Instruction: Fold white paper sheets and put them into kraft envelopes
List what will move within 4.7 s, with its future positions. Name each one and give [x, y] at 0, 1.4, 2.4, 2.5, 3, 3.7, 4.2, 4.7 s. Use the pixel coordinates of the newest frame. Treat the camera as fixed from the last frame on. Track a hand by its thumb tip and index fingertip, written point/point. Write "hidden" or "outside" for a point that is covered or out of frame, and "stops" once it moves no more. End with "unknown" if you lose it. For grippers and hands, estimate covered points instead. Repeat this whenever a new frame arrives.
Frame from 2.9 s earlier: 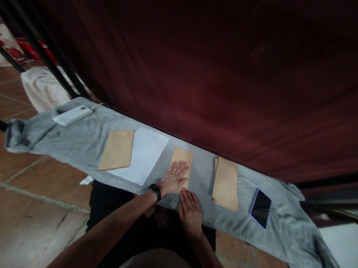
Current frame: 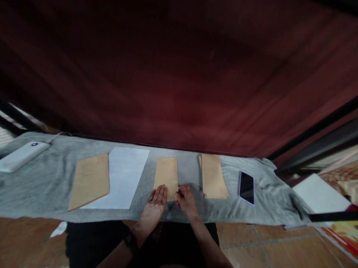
kraft envelope: [166, 177] [170, 175] [167, 184] [166, 185] [166, 184] [166, 183] [170, 181] [170, 182]
left hand: [158, 202]/[169, 191] [157, 197]/[164, 188] [168, 210]/[171, 196] [168, 210]/[172, 196] [169, 209]/[172, 196] [167, 209]/[172, 196] [168, 210]/[170, 196] [168, 213]/[169, 198]
right hand: [178, 193]/[176, 189] [183, 187]/[181, 186] [169, 176]/[170, 167] [170, 174]/[172, 164] [168, 180]/[167, 170] [169, 181]/[169, 171] [168, 199]/[170, 186] [170, 211]/[168, 198]

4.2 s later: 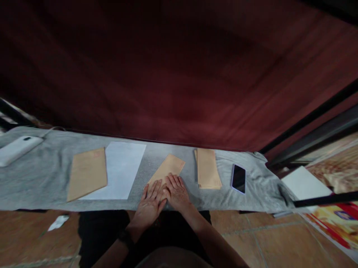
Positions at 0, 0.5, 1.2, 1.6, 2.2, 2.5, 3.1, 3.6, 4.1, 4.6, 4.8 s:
kraft envelope: [166, 173] [166, 174] [165, 175] [165, 175] [164, 166] [163, 170] stops
left hand: [164, 200]/[166, 187] [164, 203]/[165, 189] [161, 199]/[165, 187] [162, 198]/[167, 192] [155, 186]/[153, 188] [157, 189]/[153, 190] [154, 194]/[156, 193] [172, 212]/[167, 191] [167, 211]/[162, 191] [160, 207]/[162, 191] [161, 203]/[163, 189]
right hand: [165, 190]/[166, 178] [166, 201]/[165, 189] [176, 192]/[175, 181] [178, 191]/[176, 181] [181, 189]/[180, 177] [160, 204]/[156, 191] [168, 202]/[165, 190] [169, 202]/[165, 191] [174, 202]/[173, 190] [161, 205]/[160, 192] [168, 203]/[166, 192]

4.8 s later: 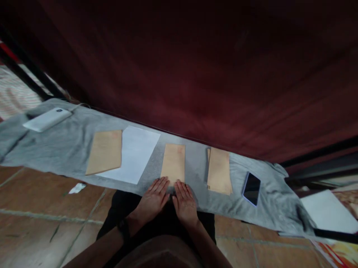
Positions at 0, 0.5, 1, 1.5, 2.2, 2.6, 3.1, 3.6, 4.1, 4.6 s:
left hand: [168, 195]/[171, 181] [180, 164]/[184, 156] [178, 184]/[184, 172] [167, 199]/[171, 182] [166, 199]/[170, 182] [165, 199]/[169, 183] [168, 201]/[169, 183] [168, 200]/[170, 184] [168, 200]/[167, 184] [175, 200]/[178, 185]
right hand: [174, 196]/[174, 184] [174, 194]/[174, 183] [174, 194]/[174, 184] [170, 193]/[170, 181] [182, 194]/[182, 183] [166, 197]/[168, 184] [177, 195]/[177, 184] [177, 193]/[176, 184] [177, 194]/[178, 183] [181, 194]/[179, 184]

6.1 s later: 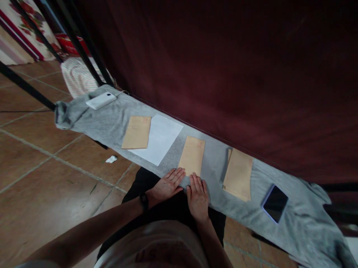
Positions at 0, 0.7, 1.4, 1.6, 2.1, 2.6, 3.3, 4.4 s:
left hand: [182, 188]/[186, 175] [182, 171]/[183, 162] [186, 168]/[183, 160] [187, 169]/[185, 163] [184, 161]/[184, 155] [201, 149]/[204, 143] [194, 173]/[200, 163] [182, 192]/[186, 174]
right hand: [189, 188]/[190, 176] [192, 186]/[192, 175] [191, 180]/[190, 170] [192, 178]/[189, 169] [193, 179]/[189, 169] [188, 178]/[188, 169] [188, 180]/[188, 171] [190, 187]/[191, 176]

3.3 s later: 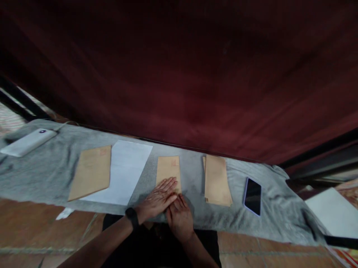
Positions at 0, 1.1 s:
left hand: [174, 197]/[178, 183] [164, 227]/[165, 203]
right hand: [169, 208]/[166, 198] [171, 218]/[170, 203]

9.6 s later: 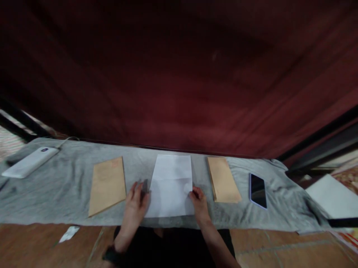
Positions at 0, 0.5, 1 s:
white paper sheet: [171, 185] [178, 184] [178, 183]
left hand: [145, 194]/[143, 185] [164, 202]/[164, 192] [185, 187]/[183, 175]
right hand: [191, 193]/[190, 190] [194, 194]/[193, 182] [182, 192]/[183, 180]

